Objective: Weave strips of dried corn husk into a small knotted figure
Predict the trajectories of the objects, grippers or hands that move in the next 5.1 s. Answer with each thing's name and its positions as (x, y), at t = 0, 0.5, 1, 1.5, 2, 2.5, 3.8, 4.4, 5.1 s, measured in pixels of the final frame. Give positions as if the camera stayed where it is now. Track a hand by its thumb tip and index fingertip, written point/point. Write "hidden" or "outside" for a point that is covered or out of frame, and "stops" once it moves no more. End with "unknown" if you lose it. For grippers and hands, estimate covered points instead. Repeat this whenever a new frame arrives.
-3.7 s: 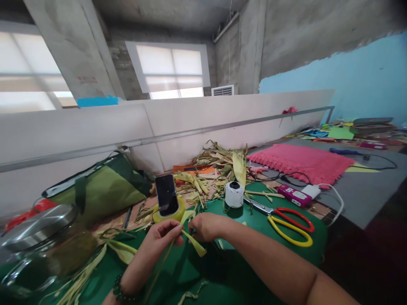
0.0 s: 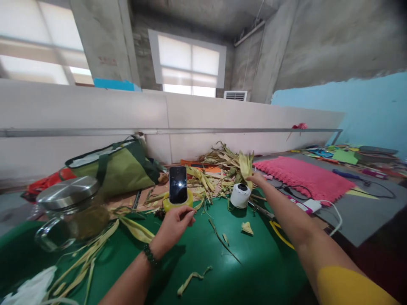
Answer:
wide pale corn husk: (137, 229) (137, 229) (144, 243) (184, 194) (175, 221) (188, 208) (187, 194) stops
large yellow-green corn husk: (245, 166) (241, 174) (248, 182) stops
left hand: (196, 211)/(195, 219) (145, 185)/(143, 190) (133, 187)/(131, 188) (185, 198)/(173, 189) (168, 191)/(164, 199) (195, 210)/(193, 211) (193, 211)/(190, 213) (194, 215)/(191, 216) (194, 216)/(192, 219)
right hand: (243, 171)/(246, 169) (242, 165)/(246, 162) (151, 240)/(156, 239) (194, 199)/(205, 205) (182, 239)/(191, 251) (188, 211)/(196, 215) (190, 212)/(191, 212) (191, 214)/(189, 215) (190, 215)/(188, 218)

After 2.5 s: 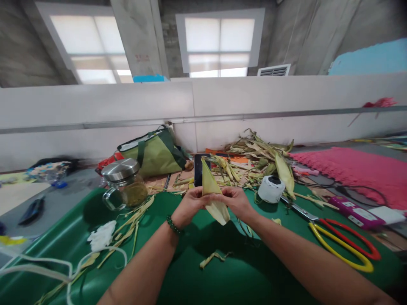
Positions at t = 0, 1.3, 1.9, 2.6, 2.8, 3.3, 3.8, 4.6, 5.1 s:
wide pale corn husk: (212, 191) (212, 178) (210, 179) (211, 180) (212, 180) (211, 184) (210, 188) (213, 185) (213, 185)
left hand: (219, 196)/(217, 196) (217, 196)/(214, 198) (218, 200)/(216, 200) (218, 201)/(216, 203) (214, 203)/(213, 207) (178, 187)/(182, 186) unknown
right hand: (213, 195)/(220, 200) (214, 197)/(216, 197) (215, 198)/(214, 200) (214, 199)/(212, 202) (215, 200)/(216, 205) unknown

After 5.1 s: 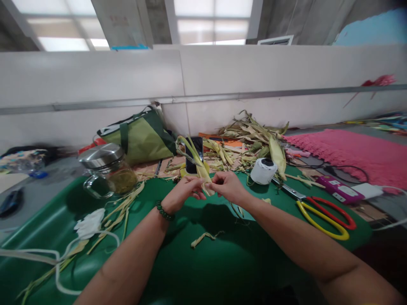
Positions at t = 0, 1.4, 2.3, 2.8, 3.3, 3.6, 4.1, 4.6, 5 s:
wide pale corn husk: (201, 169) (203, 168) (202, 167) (206, 180) (176, 159) (204, 172) (204, 174) (201, 173) (197, 172)
left hand: (210, 181)/(206, 190) (209, 183)/(212, 187) (206, 186)/(208, 192) (196, 184)/(199, 189) (188, 173)/(191, 176) (207, 188)/(206, 191) (212, 191)/(210, 192) (211, 190)/(210, 187) (203, 171)/(205, 177)

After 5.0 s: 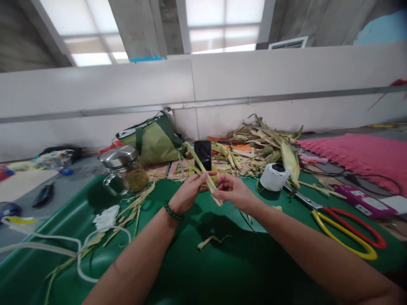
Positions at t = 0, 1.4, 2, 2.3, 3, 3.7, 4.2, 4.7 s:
wide pale corn husk: (205, 175) (210, 197) (215, 191) (211, 196) (187, 193) (189, 193) (193, 197) (192, 200)
right hand: (211, 196)/(215, 187) (216, 187)/(221, 188) (240, 167)/(237, 164) (215, 198)/(205, 193) (253, 149)/(246, 145) (243, 174)/(240, 174) (279, 112)/(280, 115) unknown

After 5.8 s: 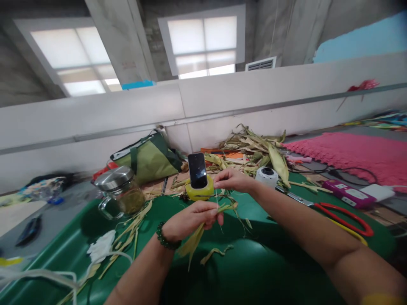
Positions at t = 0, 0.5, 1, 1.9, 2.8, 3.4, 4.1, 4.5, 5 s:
wide pale corn husk: (200, 227) (189, 175) (195, 183) (187, 224) stops
thin pale thread: (218, 203) (196, 187) (206, 184) (203, 212) (202, 213) (222, 201) (224, 202) (224, 193) (207, 211)
left hand: (222, 209)/(222, 226) (191, 182)/(191, 191) (193, 186)/(190, 196) (210, 196)/(201, 204) (206, 194)/(196, 198) (204, 192)/(195, 197) (205, 195)/(195, 199) (206, 192)/(196, 198) (208, 192)/(200, 200)
right hand: (213, 186)/(214, 188) (207, 197)/(208, 202) (214, 174)/(213, 184) (219, 175)/(210, 168) (211, 183)/(206, 179) (223, 164)/(222, 166) (224, 170)/(215, 160) (223, 164)/(222, 171) (233, 169)/(223, 158)

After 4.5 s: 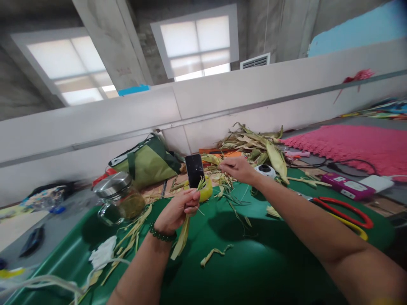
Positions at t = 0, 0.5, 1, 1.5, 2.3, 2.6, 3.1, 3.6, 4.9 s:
wide pale corn husk: (185, 227) (187, 225) (190, 226) (200, 192) (194, 178) (199, 192) (189, 210) (188, 225) (203, 183)
thin pale thread: (223, 193) (205, 212) (207, 215) (203, 205) (197, 192) (198, 191) (201, 190) (209, 214) (203, 187)
left hand: (203, 193)/(194, 200) (205, 194)/(198, 201) (206, 197)/(204, 207) (203, 193)/(198, 203) (198, 188)/(196, 199) (202, 192)/(197, 202) (204, 190)/(200, 202) (209, 196)/(203, 206) (206, 197)/(210, 186)
right hand: (220, 164)/(220, 171) (231, 169)/(220, 158) (203, 188)/(205, 191) (207, 195)/(209, 200) (204, 191)/(206, 197) (203, 192)/(205, 198) (205, 189)/(207, 195) (204, 190)/(206, 195) (202, 188)/(203, 191)

